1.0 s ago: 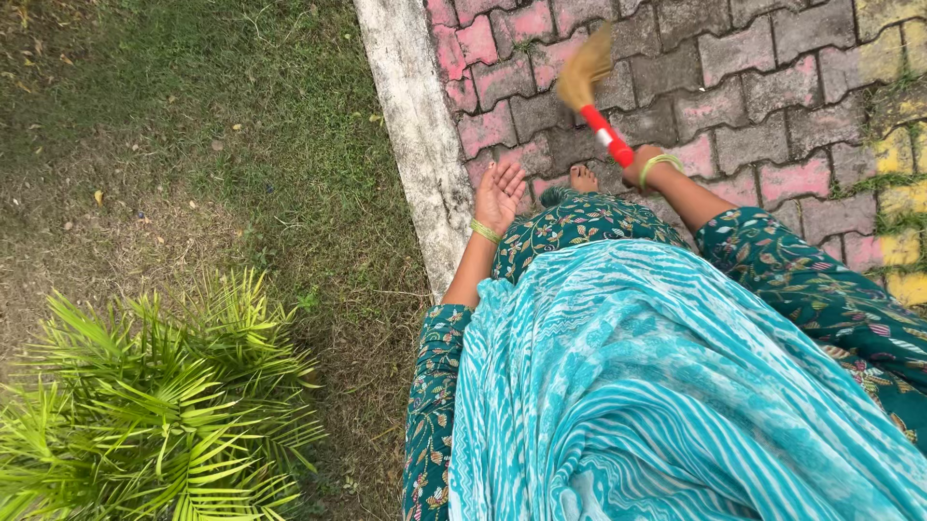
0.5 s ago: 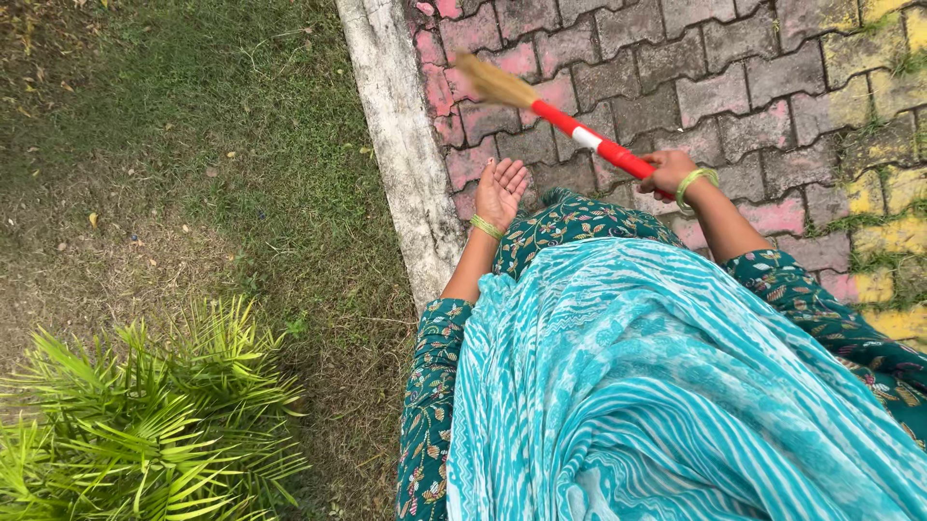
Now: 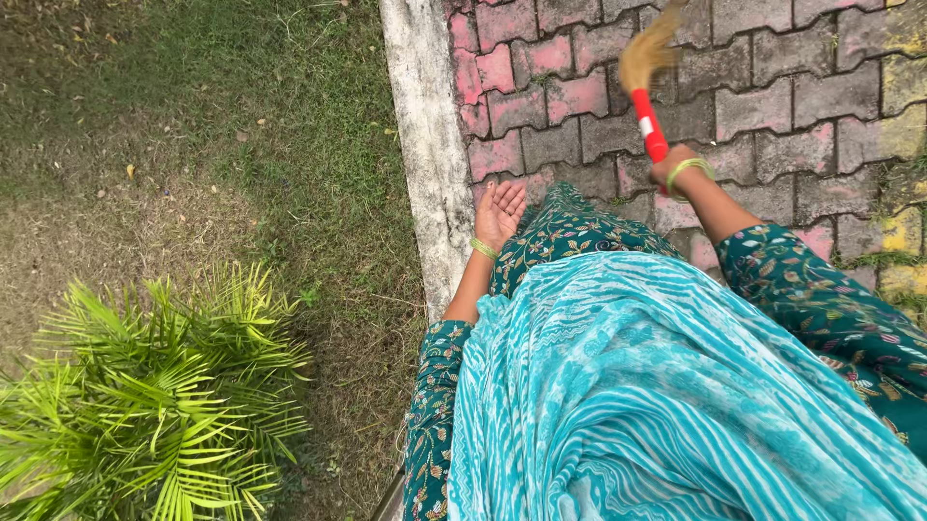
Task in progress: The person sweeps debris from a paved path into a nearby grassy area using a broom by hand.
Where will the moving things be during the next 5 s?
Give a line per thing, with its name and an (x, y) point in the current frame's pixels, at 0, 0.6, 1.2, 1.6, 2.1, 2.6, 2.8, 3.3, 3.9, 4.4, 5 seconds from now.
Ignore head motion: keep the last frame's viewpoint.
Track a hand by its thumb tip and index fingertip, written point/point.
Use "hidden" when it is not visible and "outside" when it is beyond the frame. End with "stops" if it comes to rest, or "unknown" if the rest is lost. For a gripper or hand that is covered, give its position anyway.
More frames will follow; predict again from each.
grass broom with red handle: (642, 104) (591, 68) (524, 47) (504, 27) outside (469, 1) outside outside outside outside outside
left hand: (489, 180)/(511, 178) (489, 119)/(509, 120) (446, 61)/(469, 66) (441, 47)/(465, 51) (403, 55)/(428, 55) (427, 22)/(451, 25) outside/(461, 1) outside outside outside outside
right hand: (654, 179)/(669, 169) (650, 155)/(654, 135) (568, 123)/(573, 112) (576, 118)/(582, 94) (594, 53)/(605, 54) (560, 56)/(560, 32) (609, 10)/outside outside outside outside outside

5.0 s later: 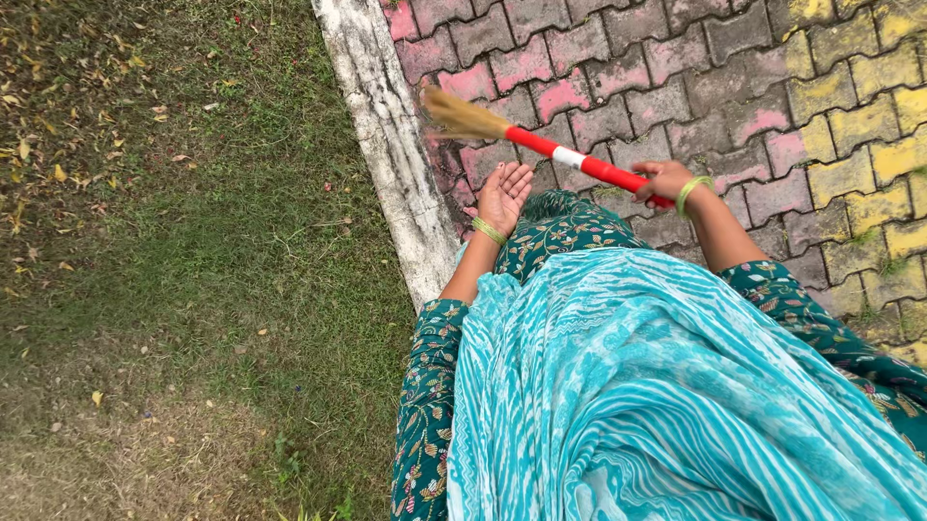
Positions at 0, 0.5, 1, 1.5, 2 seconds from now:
grass broom with red handle: (539, 143) (627, 79) (536, 65) outside (527, 29)
left hand: (499, 164)/(517, 162) (474, 139)/(491, 135) (493, 94)/(510, 94) (509, 59)/(525, 60) (515, 51)/(530, 55)
right hand: (636, 201)/(630, 169) (640, 132)/(645, 128) (629, 105)/(611, 85) (695, 33)/(698, 24) (607, 59)/(589, 49)

